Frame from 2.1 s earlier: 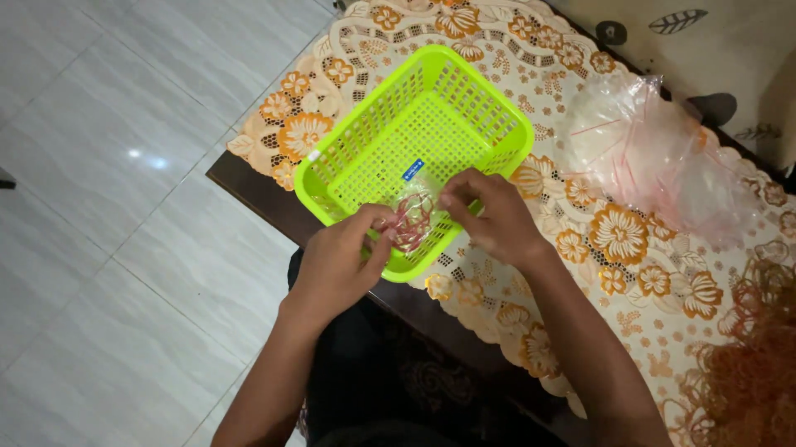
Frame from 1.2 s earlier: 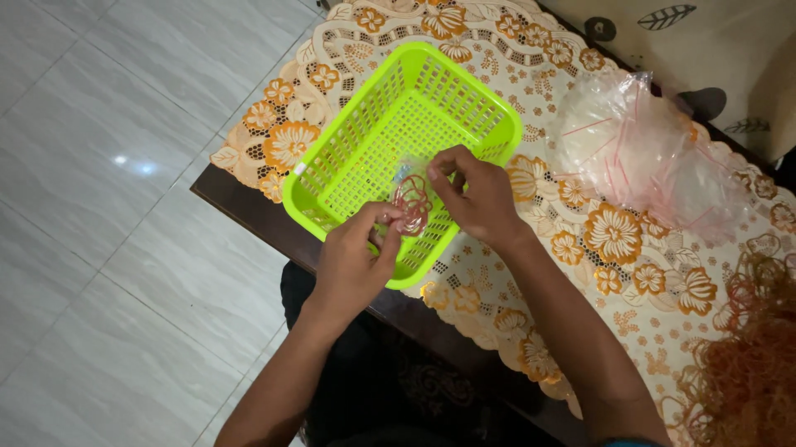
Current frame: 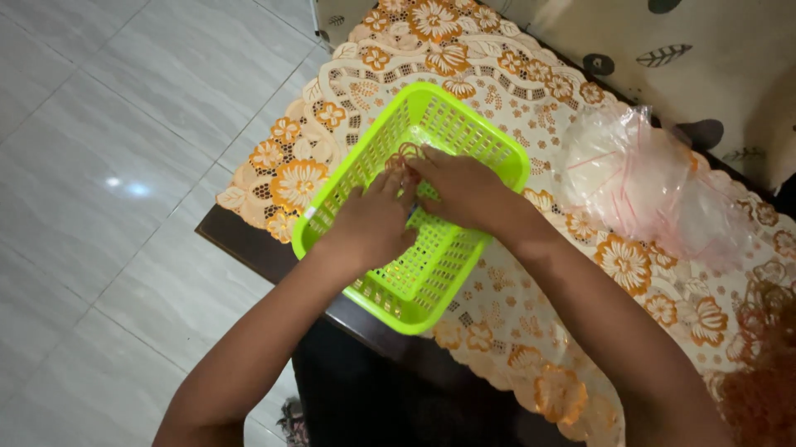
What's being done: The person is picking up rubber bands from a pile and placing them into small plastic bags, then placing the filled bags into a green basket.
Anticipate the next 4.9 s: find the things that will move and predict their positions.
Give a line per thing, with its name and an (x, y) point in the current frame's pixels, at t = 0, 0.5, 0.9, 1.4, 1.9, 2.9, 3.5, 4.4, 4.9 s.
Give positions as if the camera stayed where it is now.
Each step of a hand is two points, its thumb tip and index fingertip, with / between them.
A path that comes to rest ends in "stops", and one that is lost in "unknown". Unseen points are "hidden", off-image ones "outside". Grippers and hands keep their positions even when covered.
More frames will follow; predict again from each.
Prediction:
small clear zip bag: hidden hidden hidden hidden hidden (635, 221) (674, 328) (679, 330) (677, 337)
left hand: (415, 233)/(412, 186) (418, 228)/(409, 179) (419, 224)/(411, 180) (616, 289)/(624, 213) (647, 254)/(651, 213) (630, 232)/(632, 225) (711, 355)/(710, 303) (694, 345)/(692, 326) (698, 353)/(701, 338)
right hand: (423, 202)/(409, 162) (420, 197)/(405, 155) (420, 191)/(408, 149) (601, 214)/(610, 180) (635, 246)/(665, 215) (625, 229)/(634, 227) (674, 322)/(675, 311) (678, 326)/(687, 322) (678, 323)/(675, 327)

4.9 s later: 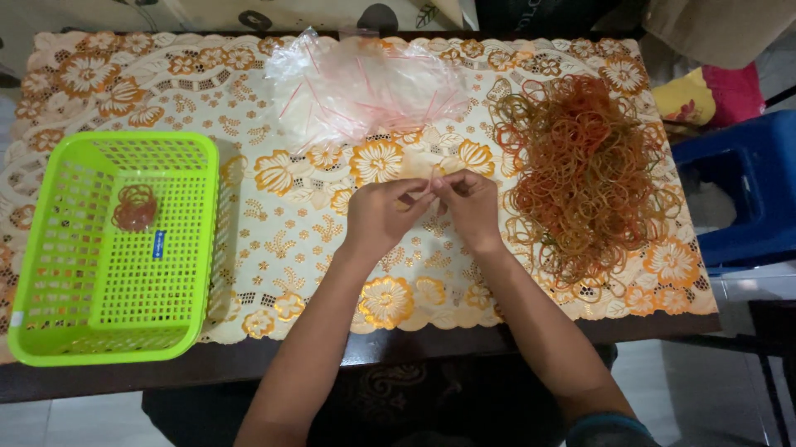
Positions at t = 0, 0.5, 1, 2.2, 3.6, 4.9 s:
left hand: (431, 195)/(428, 182) (424, 196)/(424, 180) (426, 194)/(431, 177) (419, 190)/(407, 174) (404, 198)/(395, 197) (456, 205)/(453, 180)
right hand: (435, 180)/(438, 184) (425, 184)/(427, 179) (432, 182)/(433, 177) (427, 195)/(422, 184) (433, 194)/(443, 185) (455, 184)/(455, 176)

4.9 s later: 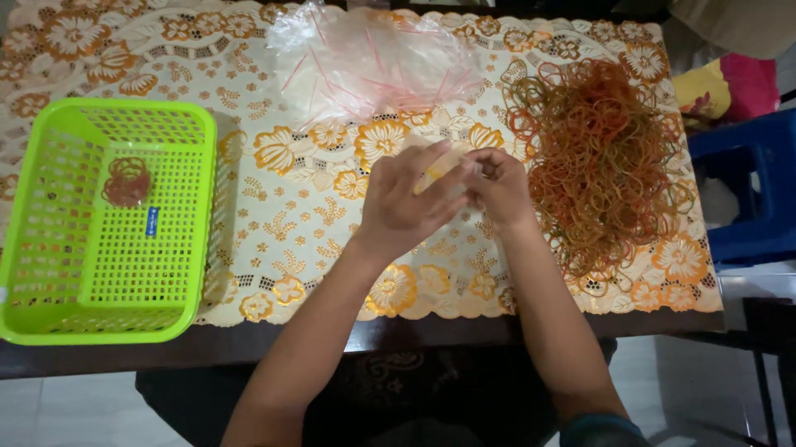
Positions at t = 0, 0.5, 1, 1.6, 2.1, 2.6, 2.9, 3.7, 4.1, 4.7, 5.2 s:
small clear zip bag: (445, 174) (446, 174) (446, 178) (440, 194) (480, 198) (493, 199) (497, 198) (497, 197) (498, 197) (501, 198) (489, 192)
left hand: (470, 191)/(469, 164) (449, 176)/(467, 166) (450, 181)/(462, 157) (453, 199)/(457, 167) (497, 201)/(495, 175) (494, 178)/(514, 177) (498, 176)/(518, 177) (493, 172)/(521, 174) (493, 171)/(522, 175) (495, 170)/(524, 175) (480, 167)/(510, 168)
right hand: (465, 169)/(465, 161) (457, 181)/(459, 179) (445, 188)/(450, 163) (452, 195)/(452, 181) (606, 154)/(601, 146) (572, 199)/(570, 181) (575, 200)/(578, 193) (594, 189)/(592, 178) (577, 177)/(574, 173) (571, 178)/(574, 174) (599, 155)/(602, 139)

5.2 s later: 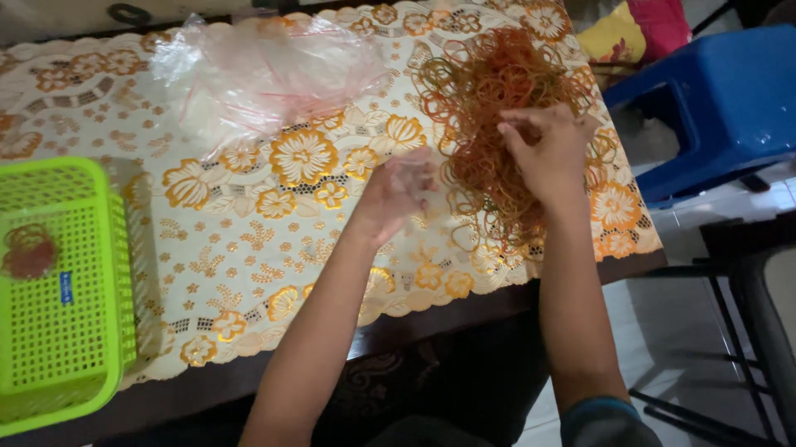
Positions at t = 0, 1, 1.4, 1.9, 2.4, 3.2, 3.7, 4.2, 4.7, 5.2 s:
small clear zip bag: (410, 183) (355, 179) (350, 194) (339, 198) (340, 197) (368, 211) (373, 206) (371, 207) (373, 218) (374, 224)
small bunch of red rubber bands: (501, 129) (398, 154) (393, 163) (388, 166) (394, 185) (421, 200) (410, 160) (389, 178) (377, 218) (376, 217)
left hand: (394, 160)/(427, 154) (339, 152)/(388, 151) (338, 171)/(394, 174) (315, 173)/(369, 178) (322, 170)/(371, 170) (363, 186)/(403, 199) (378, 180)/(407, 191) (386, 171)/(398, 188) (399, 188)/(407, 212) (399, 194)/(407, 219)
right hand: (499, 126)/(498, 109) (407, 147)/(406, 116) (401, 151)/(399, 120) (399, 163)/(391, 128) (404, 180)/(384, 165) (433, 211)/(428, 215) (408, 174)/(408, 167) (383, 177)/(379, 196) (375, 228)/(403, 235) (372, 241)/(383, 247)

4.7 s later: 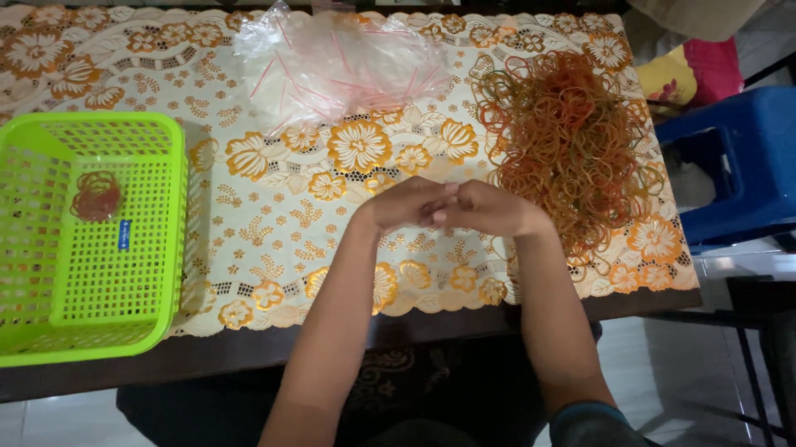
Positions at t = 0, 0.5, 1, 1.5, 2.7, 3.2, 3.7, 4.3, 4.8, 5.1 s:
small clear zip bag: (425, 211) (424, 217) (425, 211) (425, 203) (454, 195) (453, 194) (452, 194) (453, 193) (444, 186) (459, 184)
small bunch of red rubber bands: (432, 211) (428, 211) (425, 211) (420, 209) (447, 211) (446, 210) (445, 210) (445, 210) (438, 203) (453, 199)
left hand: (453, 187)/(455, 212) (451, 192)/(453, 218) (450, 182)/(456, 205) (440, 166)/(458, 197) (443, 149)/(486, 176) (444, 147)/(486, 174) (443, 149)/(485, 175) (444, 150)/(486, 175) (431, 146)/(476, 166) (445, 141)/(489, 162)
right hand: (430, 220)/(454, 231) (426, 232)/(432, 240) (439, 219)/(433, 223) (453, 197)/(449, 184) (524, 167)/(526, 158) (547, 155)/(545, 150) (539, 152)/(539, 147) (525, 160)/(520, 155) (524, 154)/(521, 150) (532, 159)/(528, 156)

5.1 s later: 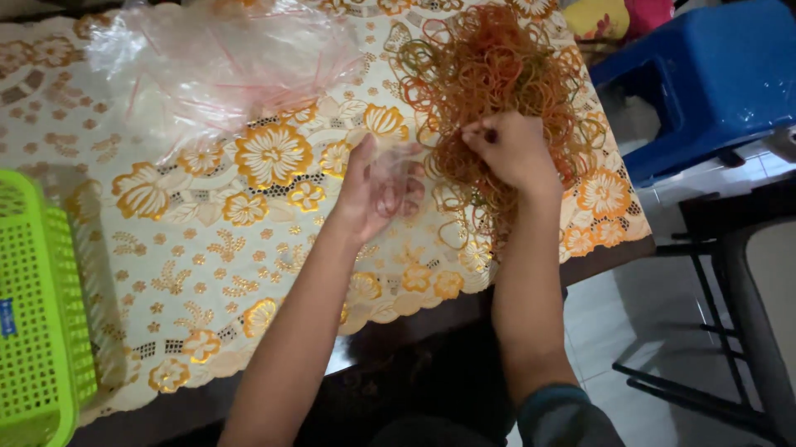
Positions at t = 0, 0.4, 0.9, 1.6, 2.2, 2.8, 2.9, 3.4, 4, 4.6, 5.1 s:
small clear zip bag: (392, 181) (403, 163) (403, 159) (402, 158) (335, 179) (303, 219) (303, 219) (294, 215) (315, 229) (320, 227) (324, 253)
small bunch of red rubber bands: (388, 199) (398, 180) (399, 176) (401, 176) (337, 200) (302, 236) (302, 236) (299, 233) (307, 246) (319, 237) hidden
small bunch of red rubber bands: hidden hidden hidden (472, 122) (429, 134) (341, 186) (338, 189) (340, 219) (381, 203) (327, 197) hidden
left hand: (365, 138)/(420, 151) (380, 116)/(434, 134) (382, 110)/(435, 133) (380, 112)/(434, 132) (300, 139)/(369, 142) (257, 178)/(333, 179) (258, 179)/(332, 179) (247, 176)/(323, 175) (292, 186)/(361, 202) (312, 183)/(338, 206) (332, 204)/(336, 243)
right hand: (467, 138)/(462, 135) (472, 134)/(469, 121) (462, 132)/(462, 126) (476, 126)/(471, 121) (443, 142)/(434, 120) (351, 184)/(351, 163) (345, 187)/(344, 167) (347, 211)/(336, 216) (397, 214)/(392, 219) (332, 195)/(339, 220) (311, 272)/(322, 270)

